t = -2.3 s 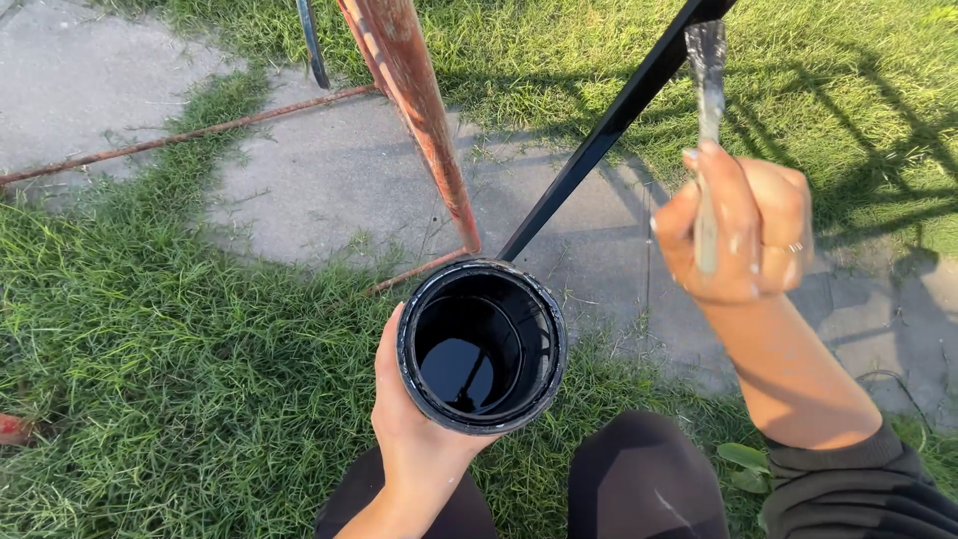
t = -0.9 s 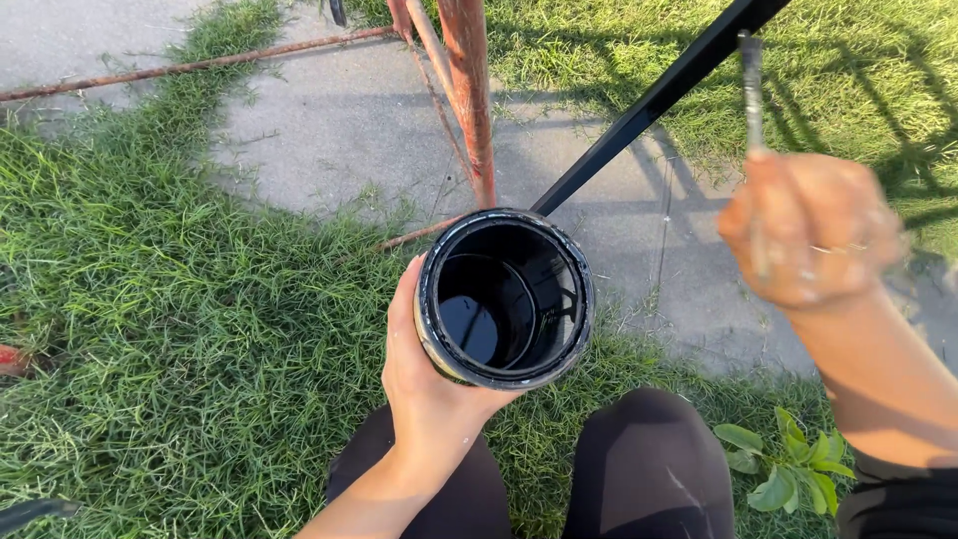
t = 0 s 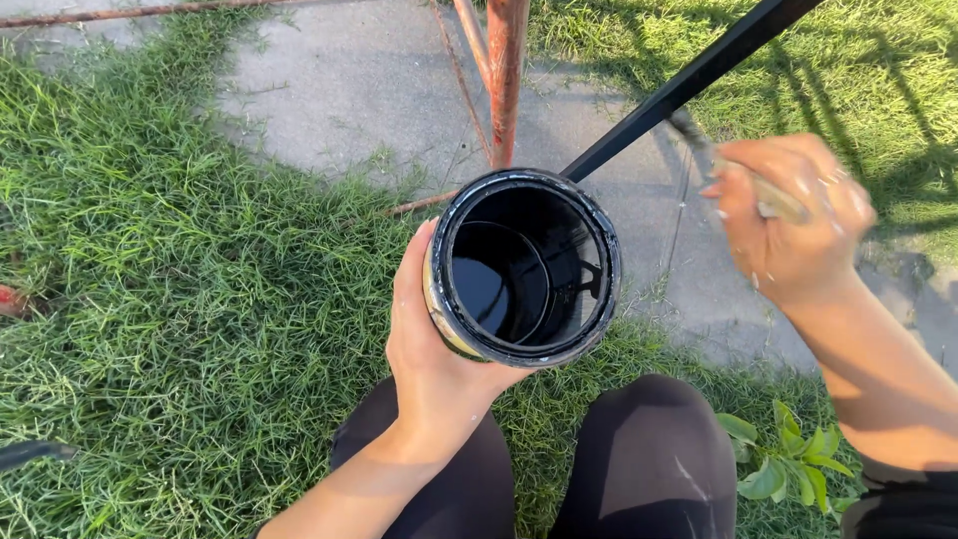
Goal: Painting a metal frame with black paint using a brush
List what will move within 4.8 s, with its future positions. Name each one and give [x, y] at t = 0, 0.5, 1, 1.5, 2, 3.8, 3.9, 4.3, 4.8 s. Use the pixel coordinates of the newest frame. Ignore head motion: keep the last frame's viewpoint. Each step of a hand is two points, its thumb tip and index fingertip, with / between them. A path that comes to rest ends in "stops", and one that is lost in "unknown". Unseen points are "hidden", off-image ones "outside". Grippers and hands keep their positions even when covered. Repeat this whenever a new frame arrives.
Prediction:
yellow can of black paint: [521, 268] [516, 255] [514, 255] [519, 256] [514, 252] [503, 240] [502, 241] [500, 247] [513, 305]
paintbrush: [730, 168] [713, 142] [687, 162] [690, 163] [630, 181] [738, 181] [705, 158] [754, 199] [800, 238]
left hand: [553, 347]/[423, 230] [544, 342]/[419, 224] [544, 339]/[415, 228] [546, 339]/[420, 228] [544, 336]/[409, 230] [531, 329]/[383, 229] [530, 328]/[381, 231] [526, 335]/[370, 236] [503, 331]/[412, 259]
right hand: [743, 159]/[736, 147] [701, 184]/[704, 166] [693, 177]/[684, 179] [701, 174]/[697, 161] [634, 210]/[620, 200] [783, 232]/[741, 194] [706, 189]/[720, 205] [760, 183]/[751, 174] [812, 235]/[807, 225]

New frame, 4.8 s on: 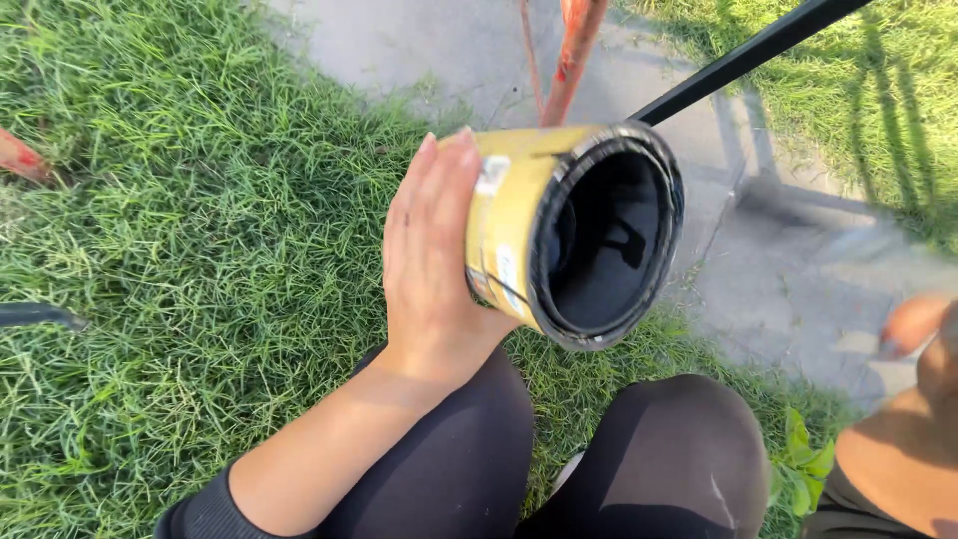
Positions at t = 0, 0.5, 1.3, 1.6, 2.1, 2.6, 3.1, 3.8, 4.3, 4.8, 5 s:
yellow can of black paint: [566, 232] [590, 249] [579, 213] [567, 190] [568, 181] [499, 165] [451, 172] [470, 175] [478, 176] stops
paintbrush: [853, 240] [662, 277] [753, 199] [736, 200] [783, 204] [708, 159] [679, 156] [667, 184] [677, 182] [686, 213] hidden
left hand: [547, 262]/[468, 160] [555, 255]/[522, 187] [569, 250]/[489, 155] [564, 239]/[474, 143] [570, 239]/[481, 135] [525, 219]/[390, 135] [467, 202]/[331, 148] [489, 215]/[350, 149] [487, 223]/[355, 147] [477, 225]/[353, 149] [487, 222]/[355, 148]
right hand: [867, 239]/[865, 227] [672, 291]/[688, 276] [797, 174]/[780, 190] [778, 220]/[761, 200] [816, 207]/[808, 199] [732, 166]/[728, 154] [688, 157]/[688, 152] [661, 176]/[656, 168] [663, 181]/[665, 176] [657, 191]/[657, 176] [631, 194]/[629, 170]

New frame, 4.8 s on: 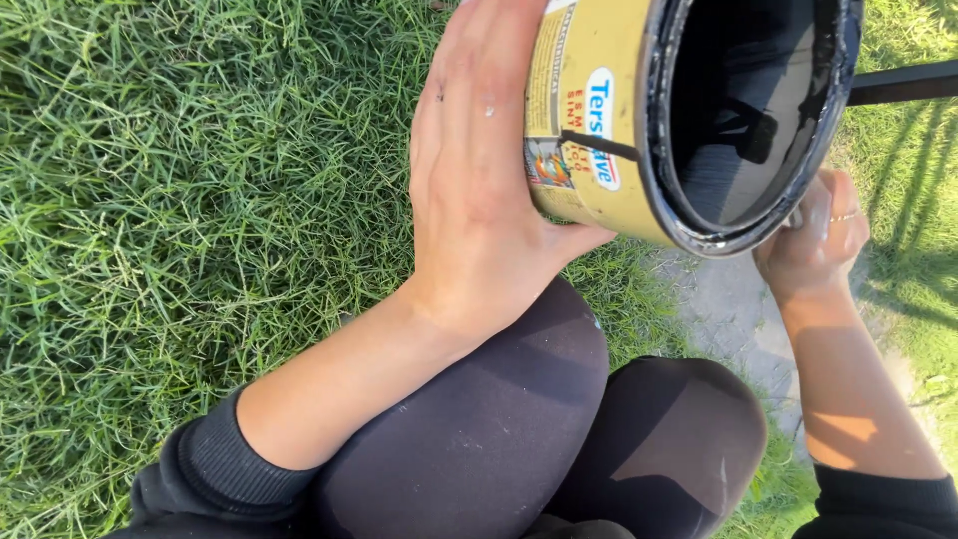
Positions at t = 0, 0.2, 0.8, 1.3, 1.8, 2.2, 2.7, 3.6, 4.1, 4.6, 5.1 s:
yellow can of black paint: [689, 114] [699, 112] [673, 99] [671, 98] [683, 107] [674, 104] [672, 107] [674, 112] [678, 119] [681, 121] [662, 137]
left hand: [622, 179]/[532, 5] [641, 180]/[528, 3] [605, 186]/outside [609, 181]/outside [608, 186]/outside [610, 179]/outside [621, 171]/[523, 2] [615, 202]/[524, 12] [621, 202]/[526, 14] [618, 175]/[526, 11] [634, 190]/[519, 9]
right hand: [770, 182]/[780, 166] [734, 174]/[742, 144] [703, 175]/[710, 153] [688, 219]/[694, 202] [688, 224]/[694, 211] [683, 220]/[688, 209] [679, 221]/[683, 214] [664, 221]/[667, 220] [661, 223]/[662, 226] [679, 184]/[678, 191] [708, 133]/[702, 145]

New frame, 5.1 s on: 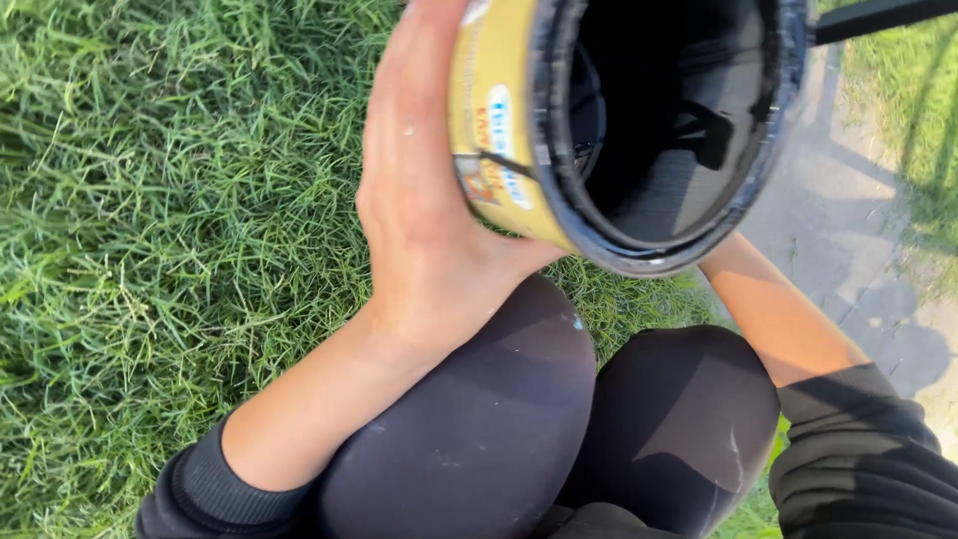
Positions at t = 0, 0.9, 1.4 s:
yellow can of black paint: [626, 123] [550, 106] [460, 72]
left hand: [609, 180]/[447, 10] [597, 191]/outside [478, 116]/[313, 8]
right hand: [708, 96]/[703, 110] [724, 135]/[703, 131] unknown

